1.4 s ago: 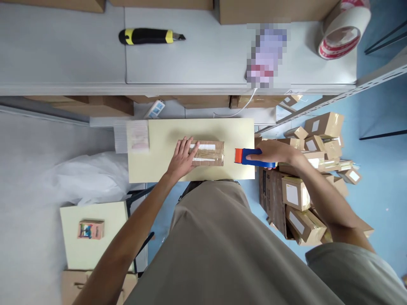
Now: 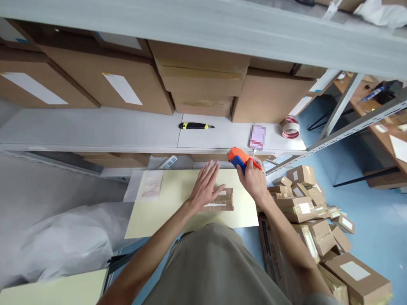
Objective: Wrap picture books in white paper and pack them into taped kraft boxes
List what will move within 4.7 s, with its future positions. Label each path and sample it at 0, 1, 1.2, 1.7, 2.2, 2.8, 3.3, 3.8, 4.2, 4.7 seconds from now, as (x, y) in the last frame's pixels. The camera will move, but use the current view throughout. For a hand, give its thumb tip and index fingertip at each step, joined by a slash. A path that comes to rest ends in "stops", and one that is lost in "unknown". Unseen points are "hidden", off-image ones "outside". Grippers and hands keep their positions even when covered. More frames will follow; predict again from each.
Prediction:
small kraft box with white labels: (219, 200) (216, 199) (216, 200) (210, 184) (206, 196) (208, 194) (210, 192) (209, 193) (210, 194) (212, 196)
orange and blue tape dispenser: (242, 160) (225, 136) stops
left hand: (223, 185)/(220, 164) (200, 197)/(200, 197) (205, 198)/(202, 202) (192, 207)/(193, 204) (185, 201)/(186, 194) (190, 195)/(187, 194) (193, 189)/(191, 187) (186, 189)/(186, 189) (187, 191)/(187, 193) (148, 194)/(148, 192)
right hand: (240, 166)/(246, 165) (232, 195)/(233, 193) (223, 199)/(227, 199) (230, 201)/(228, 197) (224, 195)/(223, 195) (227, 195)/(224, 202) (227, 191)/(227, 194) (231, 191)/(229, 198) (231, 190)/(231, 194) (164, 196)/(164, 191)

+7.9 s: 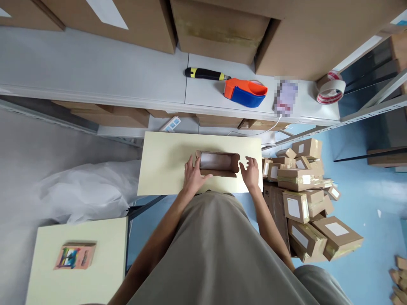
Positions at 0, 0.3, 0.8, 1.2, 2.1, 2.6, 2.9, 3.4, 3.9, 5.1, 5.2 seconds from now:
small kraft box with white labels: (218, 164) (218, 162) (219, 161) (217, 163) (212, 165) (213, 164) (213, 164) (213, 164) (204, 162) (220, 163) (220, 162)
orange and blue tape dispenser: (245, 91) (245, 91) (245, 91) (245, 91) (245, 91) (244, 94) (245, 93) (211, 149) (200, 167) (194, 165) (191, 165)
left hand: (210, 173)/(201, 158) (210, 171)/(207, 158) (210, 166)/(205, 153) (204, 160)/(204, 154) (196, 162)/(198, 158) (225, 108)/(230, 105) (222, 115)/(226, 111) (200, 163)/(200, 160) (163, 155)/(176, 155) (180, 162)/(183, 167) (182, 162)/(185, 167)
right hand: (241, 162)/(242, 158) (231, 163)/(228, 160) (233, 157)/(237, 152) (232, 167)/(232, 161) (229, 164)/(226, 162) (243, 102)/(251, 87) (241, 104)/(246, 97) (205, 159)/(211, 155) (195, 178)/(201, 166) (180, 168)/(200, 170) (178, 167)/(196, 169)

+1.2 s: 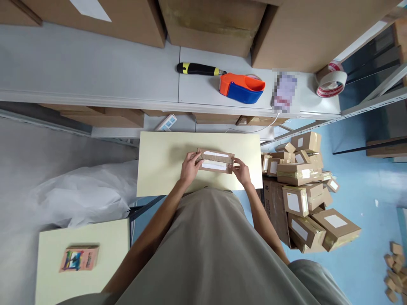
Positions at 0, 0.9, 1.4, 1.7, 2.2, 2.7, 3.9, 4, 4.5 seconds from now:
small kraft box with white labels: (216, 161) (211, 164) (212, 163) (212, 163) (212, 163) (203, 161) (219, 161) (219, 160) (224, 160)
orange and blue tape dispenser: (242, 87) (242, 87) (240, 90) (242, 89) (209, 149) (198, 168) (192, 167) (189, 166) (195, 167)
left hand: (202, 159)/(202, 153) (194, 161)/(196, 158) (220, 106)/(226, 104) (218, 114)/(223, 110) (197, 165)/(197, 162) (158, 159)/(172, 158) (177, 163)/(181, 167) (180, 162)/(183, 167) (191, 163)/(194, 165)
right hand: (231, 165)/(231, 160) (228, 162)/(225, 161) (240, 99)/(247, 82) (238, 101)/(243, 94) (202, 160)/(208, 155) (193, 180)/(199, 167) (177, 171)/(197, 172) (175, 169)/(194, 171) (182, 170)/(199, 171)

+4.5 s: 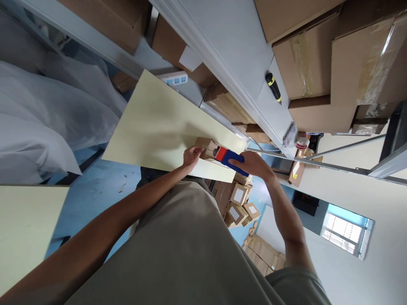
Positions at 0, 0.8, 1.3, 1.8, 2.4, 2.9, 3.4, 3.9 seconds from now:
small kraft box with white labels: (212, 152) (214, 150) (215, 151) (207, 152) (205, 153) (220, 160) (222, 161) (215, 158)
orange and blue tape dispenser: (231, 160) (230, 160) (232, 162) (222, 158) (222, 157) (232, 163) (245, 166) (241, 165)
left hand: (204, 148)/(203, 150) (216, 164)/(218, 144) (211, 157)/(213, 150) (207, 160)/(211, 146) (216, 166)/(214, 150) (228, 173)/(235, 156) (230, 171)/(234, 155) (223, 168)/(227, 154)
right hand: (227, 161)/(239, 166) (224, 162)/(236, 166) (232, 165)/(240, 166) (228, 164)/(231, 161) (235, 167)/(236, 163) (242, 169)/(242, 165) (254, 171)/(254, 172) (251, 169)/(252, 169)

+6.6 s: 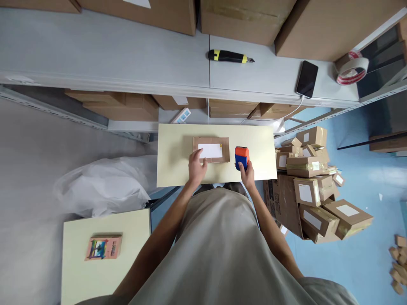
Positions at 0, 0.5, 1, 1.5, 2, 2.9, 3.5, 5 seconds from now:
orange and blue tape dispenser: (242, 158) (268, 150) (332, 108) (342, 103) (302, 136) (255, 171) (236, 183) (252, 160)
left hand: (204, 158)/(203, 148) (267, 144)/(268, 141) (337, 92)/(337, 79) (309, 77)/(316, 61) (314, 129)/(308, 123) (242, 172)/(239, 173) (220, 181)/(219, 184) (219, 161)/(217, 164)
right hand: (239, 160)/(240, 161) (266, 156)/(267, 151) (328, 116)/(327, 113) (339, 112)/(335, 112) (305, 144)/(301, 140) (261, 180)/(255, 167) (237, 189)/(240, 179) (250, 164)/(255, 159)

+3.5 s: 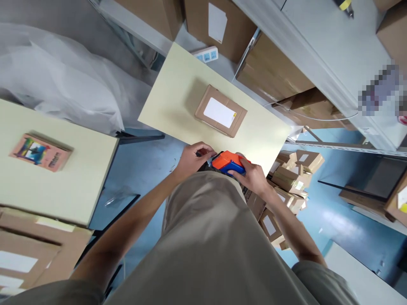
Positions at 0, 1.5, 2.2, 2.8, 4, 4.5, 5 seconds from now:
small kraft box with white labels: (220, 111) (220, 111) (224, 110) (219, 108) (221, 117) (223, 120) (222, 122)
orange and blue tape dispenser: (230, 163) (253, 150) (242, 151) (240, 151) (225, 144) (245, 142) (231, 148)
left hand: (217, 151)/(213, 154) (221, 132)/(217, 134) (227, 122)/(218, 121) (220, 119)/(209, 113) (235, 126)/(226, 101) (233, 133)/(232, 110) (231, 138)/(235, 123)
right hand: (229, 169)/(235, 161) (249, 153)/(256, 151) (238, 156)/(243, 151) (239, 158)/(243, 152) (225, 153)/(221, 147) (249, 147)/(245, 143) (235, 153)/(231, 148)

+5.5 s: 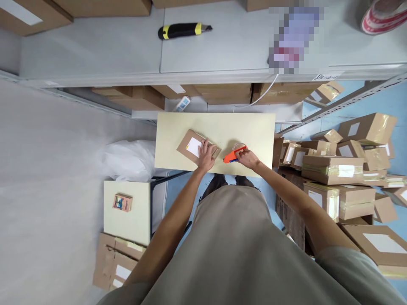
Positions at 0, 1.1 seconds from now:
orange and blue tape dispenser: (235, 155) (220, 139)
right hand: (238, 158)/(237, 151) (215, 144)/(221, 141)

